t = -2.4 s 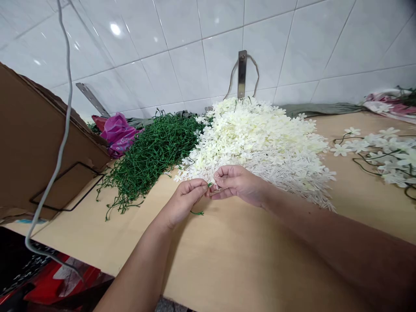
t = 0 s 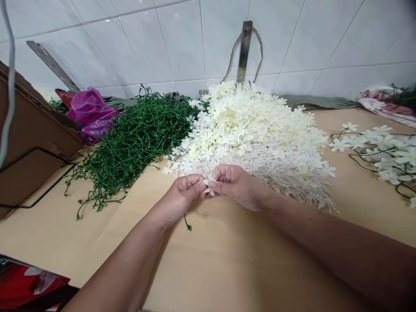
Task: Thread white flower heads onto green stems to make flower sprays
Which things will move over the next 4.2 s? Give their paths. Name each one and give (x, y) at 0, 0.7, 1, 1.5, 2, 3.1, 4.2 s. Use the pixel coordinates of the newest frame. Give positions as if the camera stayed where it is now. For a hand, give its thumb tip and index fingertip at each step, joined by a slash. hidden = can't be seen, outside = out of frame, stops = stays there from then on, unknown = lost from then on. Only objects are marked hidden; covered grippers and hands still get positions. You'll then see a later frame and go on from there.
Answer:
green plastic stem: (186, 218) (189, 219) (194, 215) (192, 211) (194, 212) (190, 226) (209, 227)
white flower head: (209, 186) (210, 189) (211, 184) (211, 180) (212, 178) (208, 188) (233, 200)
left hand: (212, 181)/(203, 196) (215, 182)/(205, 197) (220, 180)/(209, 193) (213, 175)/(208, 189) (214, 176)/(207, 190) (217, 189)/(211, 201) (186, 168)/(185, 162)
right hand: (207, 186)/(215, 184) (210, 188)/(217, 187) (209, 184)/(218, 183) (211, 177)/(217, 181) (215, 179)/(217, 179) (207, 190)/(214, 190) (221, 163)/(215, 166)

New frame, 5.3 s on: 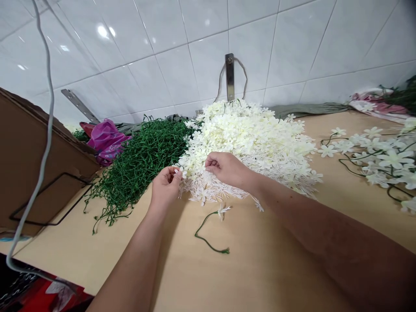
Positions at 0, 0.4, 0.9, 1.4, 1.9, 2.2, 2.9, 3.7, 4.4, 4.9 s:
white flower head: (179, 173) (191, 177) (196, 179) (195, 177) stops
left hand: (184, 172)/(181, 171) (195, 176)/(191, 175) (201, 178)/(199, 176) (199, 179)/(195, 175) (197, 182)/(196, 176) (200, 180)/(194, 175) (202, 181)/(197, 173) (196, 182)/(192, 171) stops
right hand: (207, 168)/(208, 170) (208, 166)/(207, 167) (207, 173)/(204, 176) (208, 174)/(200, 173) (198, 180)/(196, 181) (200, 177)/(198, 179) stops

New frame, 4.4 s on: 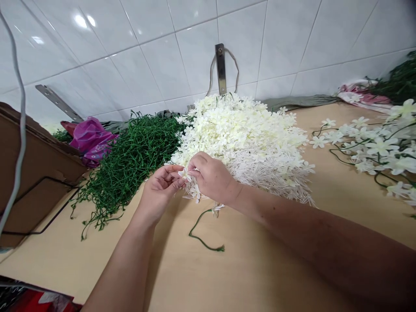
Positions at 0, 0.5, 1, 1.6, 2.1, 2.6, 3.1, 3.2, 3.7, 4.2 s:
green plastic stem: (196, 237) (196, 237) (196, 237) (196, 237) (196, 237) (196, 237) (196, 237) (196, 237) (196, 237) (209, 247)
left hand: (188, 179)/(183, 169) (188, 180)/(184, 170) (190, 180)/(185, 172) (191, 182)/(187, 173) (191, 181)/(186, 172) (192, 182)/(187, 171) (186, 177)/(183, 175) (187, 176)/(183, 176) (186, 175)/(182, 175) (212, 256)/(215, 248)
right hand: (193, 170)/(190, 173) (193, 171)/(191, 174) (196, 170)/(192, 174) (193, 172)/(191, 175) (194, 172)/(193, 175) (193, 177)/(189, 180) (187, 172)/(192, 172) (186, 174)/(190, 173) (181, 178)/(188, 173) (188, 168)/(197, 168)

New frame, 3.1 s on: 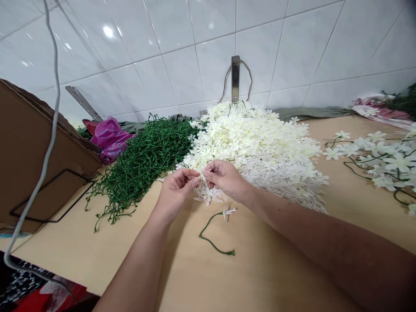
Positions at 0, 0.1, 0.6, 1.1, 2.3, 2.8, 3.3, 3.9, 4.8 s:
green plastic stem: (206, 238) (206, 238) (206, 238) (219, 249) (222, 264) (220, 263) (220, 261) (222, 266) (223, 262)
white flower head: (228, 212) (228, 212) (228, 212) (228, 212) (240, 266) (237, 268) (241, 265) (244, 274) (241, 265)
white flower head: (202, 177) (201, 178) (196, 178) (209, 174) (246, 221) (245, 218) (239, 222) (238, 224) (244, 220)
left hand: (202, 178)/(198, 176) (202, 177)/(197, 177) (201, 177)/(197, 176) (223, 258)/(227, 250) (244, 214)/(236, 228) (245, 214)/(235, 227) (239, 215)/(232, 228) (242, 217)/(232, 231) (254, 227)/(244, 223)
right hand: (201, 173)/(205, 173) (200, 175)/(204, 175) (196, 179)/(202, 174) (206, 170)/(213, 170) (249, 222)/(251, 221) (249, 221)/(252, 221) (239, 223)/(246, 223) (235, 228)/(246, 225) (255, 224)/(249, 218)

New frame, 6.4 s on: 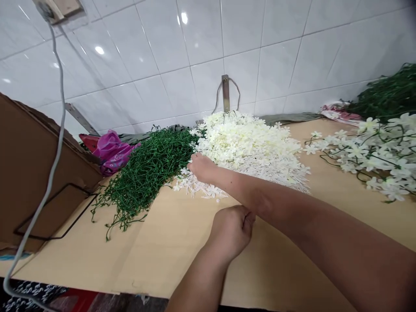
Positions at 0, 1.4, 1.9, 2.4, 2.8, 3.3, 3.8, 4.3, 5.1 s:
green plastic stem: hidden (211, 175) (222, 218) (211, 226) (219, 232) (233, 229) stops
white flower head: hidden hidden hidden hidden hidden hidden (214, 190) (219, 182) (226, 179)
left hand: (251, 215)/(254, 227) (219, 188)/(217, 183) (223, 206)/(223, 204) (221, 210)/(222, 211) (220, 209)/(219, 207) (239, 205)/(239, 213) (213, 190)/(210, 191) (220, 183)/(215, 185) (224, 186)/(218, 190)
right hand: (198, 171)/(192, 169) (215, 175)/(220, 181) (241, 210)/(237, 207) (227, 187)/(228, 189) (239, 175)/(230, 174) (237, 164)/(238, 164) (229, 174)/(234, 173) (222, 180)/(219, 182) (225, 177)/(228, 177)

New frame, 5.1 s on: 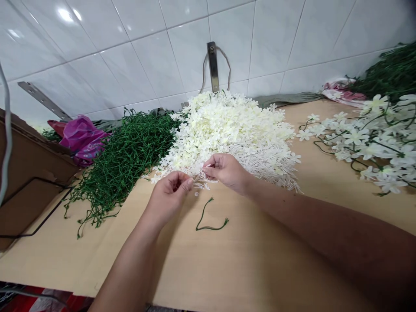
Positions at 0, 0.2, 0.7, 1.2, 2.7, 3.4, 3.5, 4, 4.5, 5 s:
green plastic stem: (204, 226) (204, 226) (189, 214) (187, 211) (184, 212) (187, 216) (187, 216) (186, 216) (188, 206) (187, 206)
white flower head: (203, 172) (204, 172) (203, 179) (199, 182) (198, 182) (197, 185) (197, 185) (195, 185) (198, 180) (197, 182)
left hand: (197, 181)/(193, 185) (209, 201)/(204, 198) (196, 188)/(194, 190) (195, 182)/(191, 191) (199, 183)/(193, 192) (201, 186)/(192, 192) (201, 186)/(191, 193) (202, 186)/(193, 191) (200, 179)/(194, 190) (199, 182)/(193, 191)
right hand: (201, 170)/(205, 170) (201, 171)/(205, 170) (201, 172)/(207, 174) (195, 180)/(203, 179) (197, 178)/(202, 182) (196, 181)/(201, 184) (196, 182)/(200, 184) (195, 183)/(200, 187) (196, 178)/(202, 179) (194, 180)/(200, 180)

